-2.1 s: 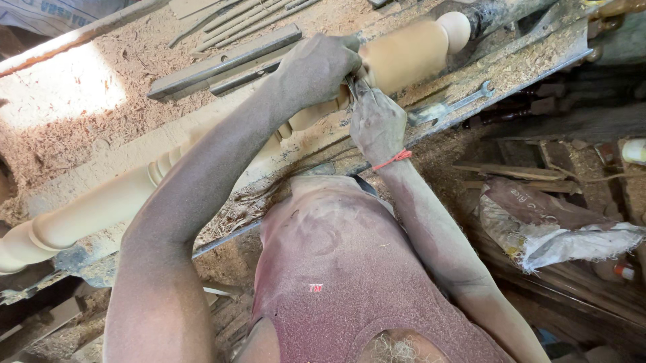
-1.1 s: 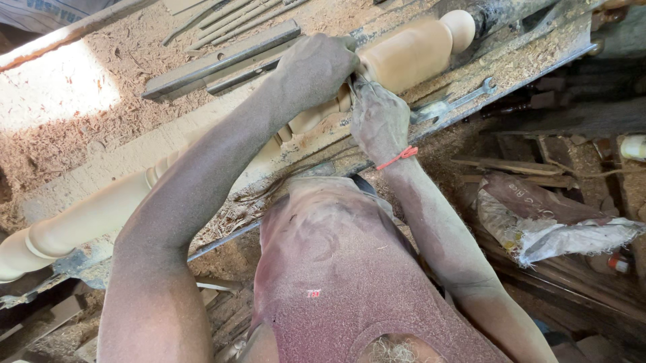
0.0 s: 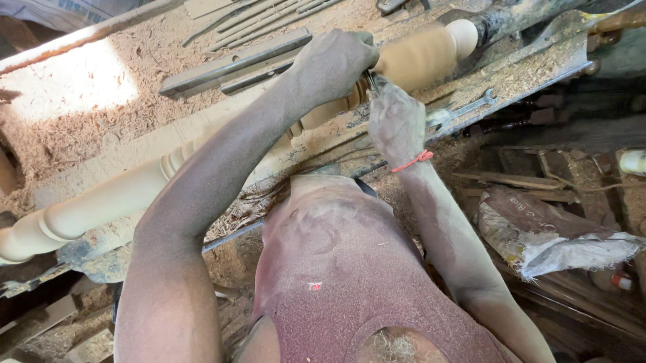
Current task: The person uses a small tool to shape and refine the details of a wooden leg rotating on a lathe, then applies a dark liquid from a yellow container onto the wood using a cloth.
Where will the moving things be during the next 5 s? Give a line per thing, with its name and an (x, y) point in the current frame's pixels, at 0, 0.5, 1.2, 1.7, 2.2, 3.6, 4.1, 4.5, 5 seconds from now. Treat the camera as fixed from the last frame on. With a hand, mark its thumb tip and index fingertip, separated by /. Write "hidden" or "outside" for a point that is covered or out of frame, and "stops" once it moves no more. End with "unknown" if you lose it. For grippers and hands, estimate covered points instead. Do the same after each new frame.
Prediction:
folded strip of maroon and green sandpaper: (371, 81) (365, 93) (388, 91) (391, 94) (395, 105) (362, 99) (358, 96) stops
left hand: (348, 76)/(362, 69) (350, 89)/(367, 81) (362, 89)/(378, 67) (384, 97)/(387, 83) (389, 95)/(379, 81) (353, 89)/(360, 77) (351, 87)/(357, 80) (351, 87)/(351, 79) (346, 86)/(351, 78)
right hand: (373, 97)/(376, 93) (368, 109)/(372, 108) (385, 114)/(396, 79) (396, 115)/(405, 93) (392, 119)/(401, 96) (361, 116)/(362, 100) (361, 118)/(361, 98) stops

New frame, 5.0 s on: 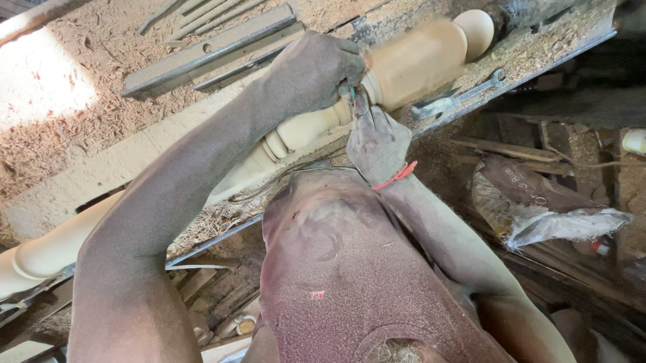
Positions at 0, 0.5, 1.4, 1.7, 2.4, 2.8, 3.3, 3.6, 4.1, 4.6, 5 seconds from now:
folded strip of maroon and green sandpaper: (352, 94) (350, 91) (350, 90) (350, 86) (355, 92) (351, 94) (345, 87) (364, 105) (370, 120) (387, 104) (361, 112)
left hand: (341, 87)/(346, 80) (339, 87)/(344, 80) (334, 85)/(338, 81) (340, 68)/(339, 73) (340, 88)/(343, 79) (338, 83)/(346, 77) (331, 84)/(341, 74) (346, 83)/(355, 81) (349, 115)/(368, 106) (357, 95)/(362, 91) (348, 103)/(351, 95)
right hand: (360, 121)/(360, 96) (357, 118)/(358, 98) (356, 125)/(359, 84) (363, 112)/(366, 82) (362, 119)/(363, 102) (360, 119)/(359, 112) (356, 114)/(352, 105) (367, 128)/(363, 104) (373, 142)/(372, 123) (389, 118)/(388, 108) (365, 120)/(365, 106)

